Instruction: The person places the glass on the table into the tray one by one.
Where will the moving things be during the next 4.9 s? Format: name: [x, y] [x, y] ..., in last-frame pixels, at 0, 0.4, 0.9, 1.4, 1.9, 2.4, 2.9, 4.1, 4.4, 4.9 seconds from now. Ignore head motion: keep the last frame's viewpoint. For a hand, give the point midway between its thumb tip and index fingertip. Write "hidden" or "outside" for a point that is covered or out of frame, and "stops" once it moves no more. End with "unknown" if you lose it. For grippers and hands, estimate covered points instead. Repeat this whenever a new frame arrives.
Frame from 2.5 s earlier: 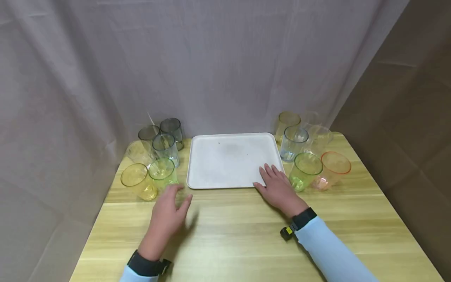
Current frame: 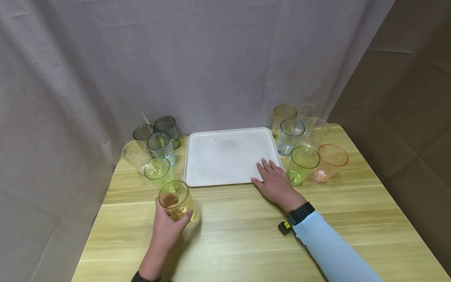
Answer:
yellow glass: [178, 201] [192, 175] [195, 148] [193, 129] [192, 121] [193, 125] stops
left hand: [190, 201] [204, 177] [206, 150] [202, 132] [202, 124] [203, 127] [203, 129] [196, 186] [174, 191] [169, 175]

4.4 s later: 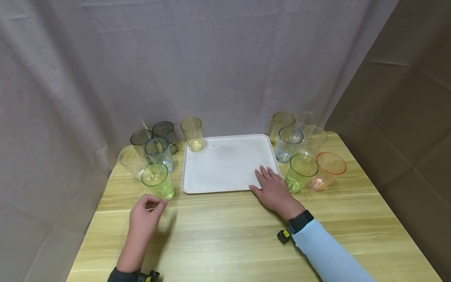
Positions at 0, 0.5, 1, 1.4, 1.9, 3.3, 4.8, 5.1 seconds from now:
green glass: [159, 182] [158, 181] [159, 182] [165, 172] [186, 155] [190, 149] stops
left hand: [172, 198] [167, 181] [168, 180] [175, 170] [195, 154] [198, 148] [176, 175] [151, 175]

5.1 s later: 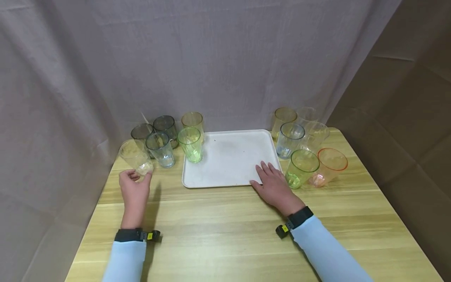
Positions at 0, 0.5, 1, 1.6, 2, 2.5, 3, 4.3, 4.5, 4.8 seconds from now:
clear glass: [136, 157] [136, 157] [134, 158] [150, 166] [174, 162] [187, 161] [190, 163] stops
left hand: [152, 170] [145, 156] [143, 157] [159, 164] [183, 162] [196, 161] [198, 163] [202, 172] stops

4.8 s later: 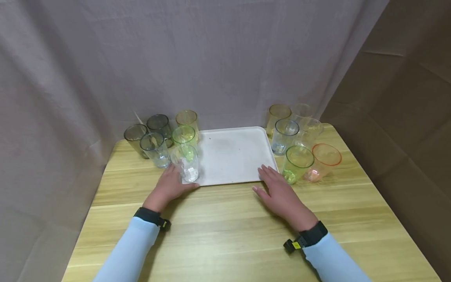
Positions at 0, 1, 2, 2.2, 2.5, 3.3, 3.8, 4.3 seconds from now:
green glass: [297, 164] [297, 164] [283, 156] [269, 154] [244, 144] [214, 124] stops
right hand: [263, 177] [304, 166] [288, 157] [275, 153] [251, 144] [222, 121] [221, 119] [220, 122]

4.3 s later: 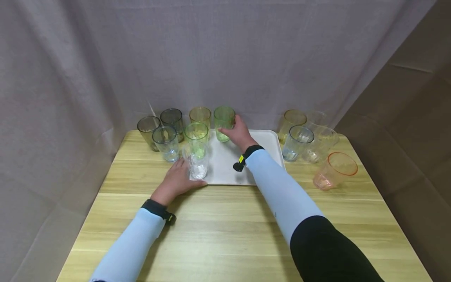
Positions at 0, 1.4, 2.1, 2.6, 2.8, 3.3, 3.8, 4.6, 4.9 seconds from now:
pink glass with orange rim: [335, 171] [335, 171] [335, 171] [336, 171] [336, 171] [336, 171] [301, 160] [236, 140] [227, 137]
right hand: [232, 122] [293, 172] [344, 189] [348, 171] [349, 169] [346, 168] [311, 157] [245, 136] [237, 133]

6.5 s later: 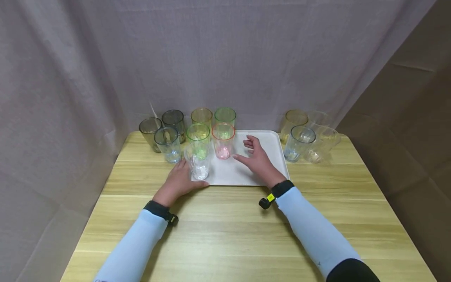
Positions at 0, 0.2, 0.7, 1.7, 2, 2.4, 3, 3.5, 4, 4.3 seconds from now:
clear glass: [323, 145] [323, 145] [323, 145] [324, 144] [325, 146] [327, 154] [295, 163] [250, 157] [228, 157] [225, 160]
right hand: [249, 145] [265, 152] [322, 164] [333, 143] [334, 143] [337, 150] [305, 159] [260, 155] [237, 155] [232, 157]

